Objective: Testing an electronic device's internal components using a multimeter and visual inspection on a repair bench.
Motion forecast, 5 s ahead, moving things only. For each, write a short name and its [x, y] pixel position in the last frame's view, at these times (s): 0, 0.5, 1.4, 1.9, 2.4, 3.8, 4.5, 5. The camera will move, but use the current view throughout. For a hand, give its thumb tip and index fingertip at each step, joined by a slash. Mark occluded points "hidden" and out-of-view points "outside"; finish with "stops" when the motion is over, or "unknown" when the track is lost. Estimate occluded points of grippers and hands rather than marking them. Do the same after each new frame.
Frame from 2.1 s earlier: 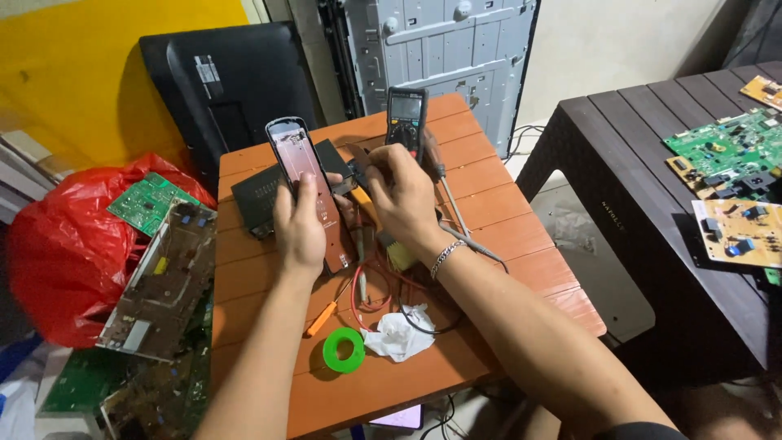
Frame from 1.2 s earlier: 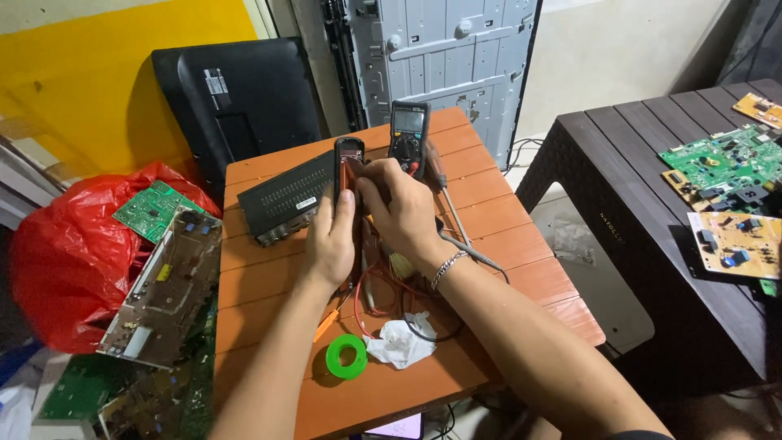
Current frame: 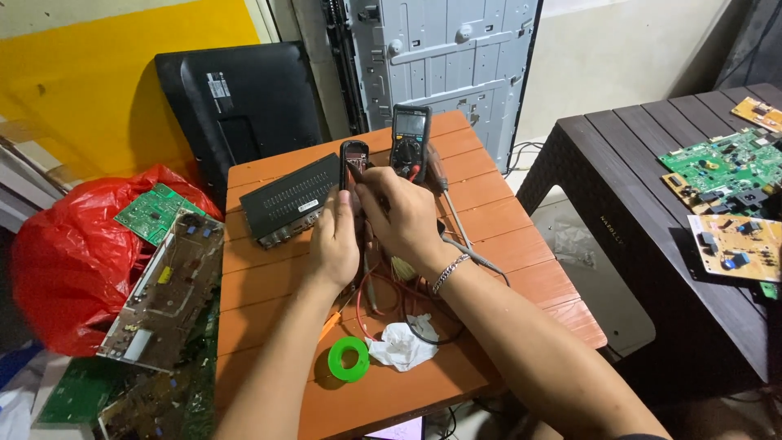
opened remote control with brown circuit board: [353, 210] [352, 203] [351, 205] [341, 216] [351, 221] [351, 224] [353, 227] [370, 184]
flat metal cutter blade: [357, 175] [356, 178] [357, 173] [361, 160] [368, 166] [366, 166] [364, 168] hidden
left hand: [346, 186]/[353, 178] [342, 196]/[364, 191] [346, 188]/[355, 187] [346, 197]/[351, 201] [354, 204]/[365, 203] [357, 206]/[362, 200] [359, 205]/[369, 204] [371, 187]/[380, 180]
right hand: [359, 188]/[361, 175] [360, 191]/[354, 181] [364, 186]/[364, 175] [376, 165]/[368, 159] [378, 167]/[367, 162] [383, 170]/[370, 166] [376, 169]/[366, 169] [406, 154]/[392, 155]

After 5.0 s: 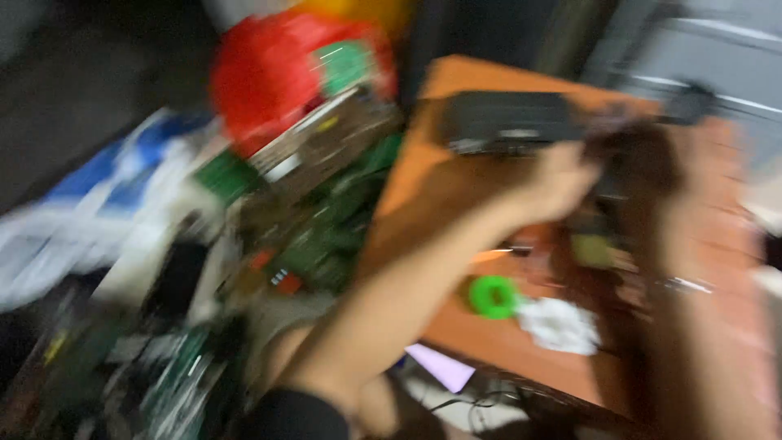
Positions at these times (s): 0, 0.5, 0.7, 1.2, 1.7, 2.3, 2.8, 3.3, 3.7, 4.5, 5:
opened remote control with brown circuit board: [593, 153] [580, 160] [551, 166] [536, 182] [539, 182] [541, 186] [542, 188] [534, 189] [530, 187] [549, 164] [545, 166]
flat metal cutter blade: hidden hidden hidden [599, 141] [593, 148] [599, 149] [605, 147] [613, 147] [619, 147] stops
left hand: [596, 157]/[603, 154] [589, 166]/[579, 181] [536, 188]/[534, 192] [558, 172]/[559, 178] [560, 172]/[556, 180] [567, 176]/[564, 179] [570, 179]/[567, 180] [561, 179]/[554, 181] [558, 171]/[551, 179] [554, 170]/[557, 158] [555, 175]/[546, 168]
right hand: [657, 142]/[638, 134] [651, 170]/[643, 146] [626, 165]/[602, 154] [609, 151]/[601, 145] [606, 161]/[597, 153] [617, 152]/[611, 143] [619, 152]/[614, 140] [618, 151]/[620, 144] [624, 152]/[629, 143] [635, 145]/[628, 133] [632, 149]/[625, 137]

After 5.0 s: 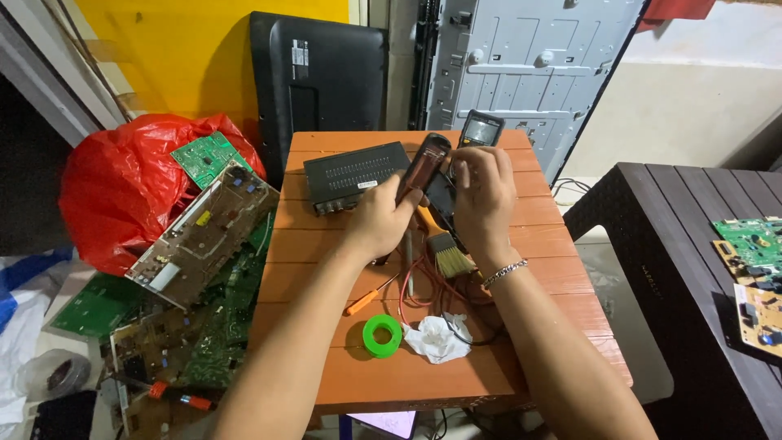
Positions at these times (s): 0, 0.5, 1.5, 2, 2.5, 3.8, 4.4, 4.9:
opened remote control with brown circuit board: [412, 189] [413, 196] [414, 193] [412, 192] [410, 203] [409, 212] [404, 213] [388, 193]
flat metal cutter blade: [451, 159] [454, 160] hidden hidden [443, 166] [443, 168] [452, 173] [407, 217]
left hand: [421, 195]/[415, 191] [420, 202]/[420, 199] [416, 198]/[415, 200] [419, 200]/[414, 189] [422, 203]/[410, 181] [403, 207]/[406, 187] [406, 167]/[413, 177] [366, 155]/[374, 154]
right hand: [463, 160]/[452, 153] [463, 159]/[454, 151] [455, 173]/[450, 167] [453, 169]/[445, 164] [453, 167]/[446, 165] [450, 171]/[449, 168] [460, 170]/[462, 164] [408, 207]/[405, 200]

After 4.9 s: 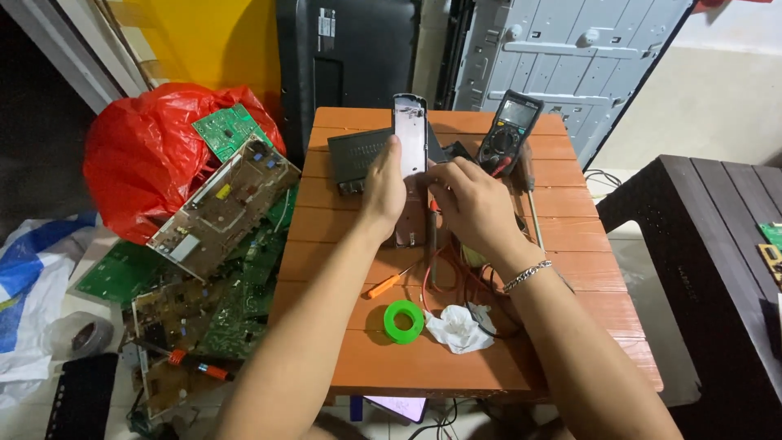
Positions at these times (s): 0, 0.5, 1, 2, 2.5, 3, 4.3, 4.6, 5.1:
opened remote control with brown circuit board: [411, 171] [414, 168] [413, 180] [407, 148] [409, 145] [397, 147] [405, 170] stops
flat metal cutter blade: [430, 198] [437, 195] [429, 209] [431, 198] [434, 195] [446, 187] [431, 200] stops
left hand: [392, 129]/[398, 130] [392, 139]/[406, 144] [388, 150]/[409, 165] [381, 137]/[425, 134] [382, 137]/[426, 133] [375, 125]/[410, 127] [412, 160]/[403, 150] [405, 159]/[397, 151] [405, 149]/[402, 155]
right hand: [432, 187]/[429, 179] [431, 193]/[431, 182] [419, 178]/[426, 175] [433, 176]/[433, 170] [434, 174]/[432, 172] [455, 158]/[455, 149] [484, 180]/[497, 180] [477, 173]/[487, 179] [493, 168]/[496, 166]

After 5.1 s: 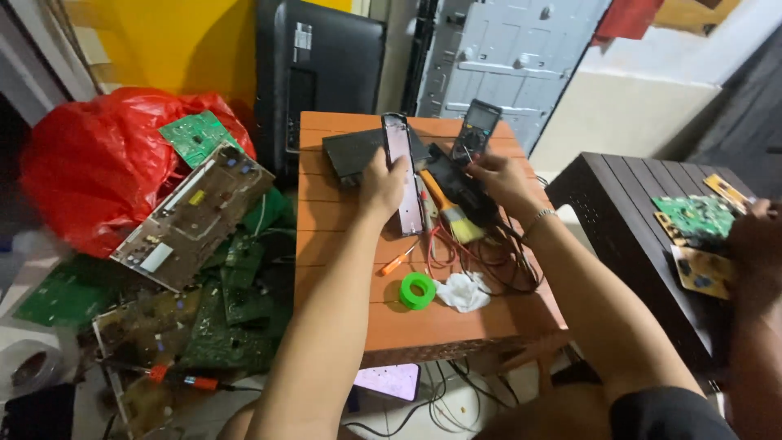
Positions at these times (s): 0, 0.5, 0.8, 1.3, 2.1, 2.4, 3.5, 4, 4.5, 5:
opened remote control with brown circuit board: [403, 175] [400, 181] [404, 180] [402, 180] [403, 181] [403, 184] [399, 179] [396, 178] [395, 177] [420, 186]
flat metal cutter blade: [429, 205] [429, 205] [429, 205] [429, 205] [429, 205] [429, 205] [429, 205] [443, 188] [458, 169] [474, 150]
small green-handled screwdriver: [473, 161] [486, 159] [466, 157] [431, 153] [439, 163] [439, 163] [425, 174] hidden hidden hidden
left hand: [408, 156]/[401, 162] [405, 169]/[399, 163] [409, 154]/[401, 168] [408, 158]/[404, 157] [409, 161]/[395, 159] [407, 164]/[391, 160] [411, 163]/[407, 156] [401, 162]/[395, 157] [399, 164]/[397, 153] [433, 172]/[425, 143]
right hand: [469, 173]/[469, 172] [481, 172]/[481, 174] [518, 141]/[504, 149] [434, 171]/[431, 149] [435, 171]/[435, 153] [437, 171]/[434, 154] [426, 204]/[429, 202] [433, 209]/[438, 203] [435, 199]/[439, 194] [467, 169]/[470, 153]

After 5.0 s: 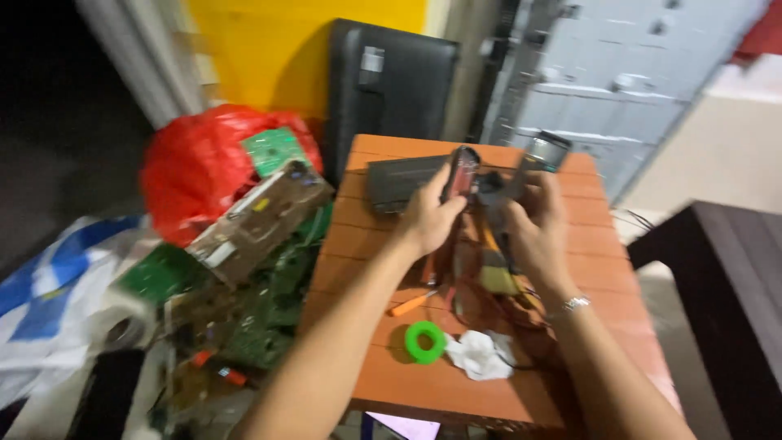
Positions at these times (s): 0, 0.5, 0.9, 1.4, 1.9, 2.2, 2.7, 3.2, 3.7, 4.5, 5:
opened remote control with brown circuit board: [450, 215] [444, 223] [453, 225] [449, 227] [453, 225] [456, 227] [447, 229] [448, 228] [449, 228] [448, 231] [456, 229]
flat metal cutter blade: [518, 181] [487, 199] [489, 191] [494, 197] [486, 193] [483, 200] [487, 198] [485, 193] [489, 193] [487, 197] [483, 199]
left hand: [465, 202]/[464, 166] [458, 210]/[454, 176] [472, 216]/[462, 179] [463, 214]/[452, 180] [473, 218]/[470, 192] [465, 213]/[459, 188] [468, 217]/[464, 193] [462, 216]/[452, 183] [460, 215]/[449, 181] [461, 216]/[453, 184] [466, 217]/[466, 209]
right hand: [511, 202]/[517, 183] [500, 204]/[499, 196] [492, 198]/[498, 195] [503, 194]/[505, 192] [495, 197]/[495, 193] [499, 196]/[498, 189] [501, 195]/[505, 188] [497, 197]/[495, 192] [498, 193]/[496, 189] [495, 191]/[491, 189] [495, 199]/[496, 189]

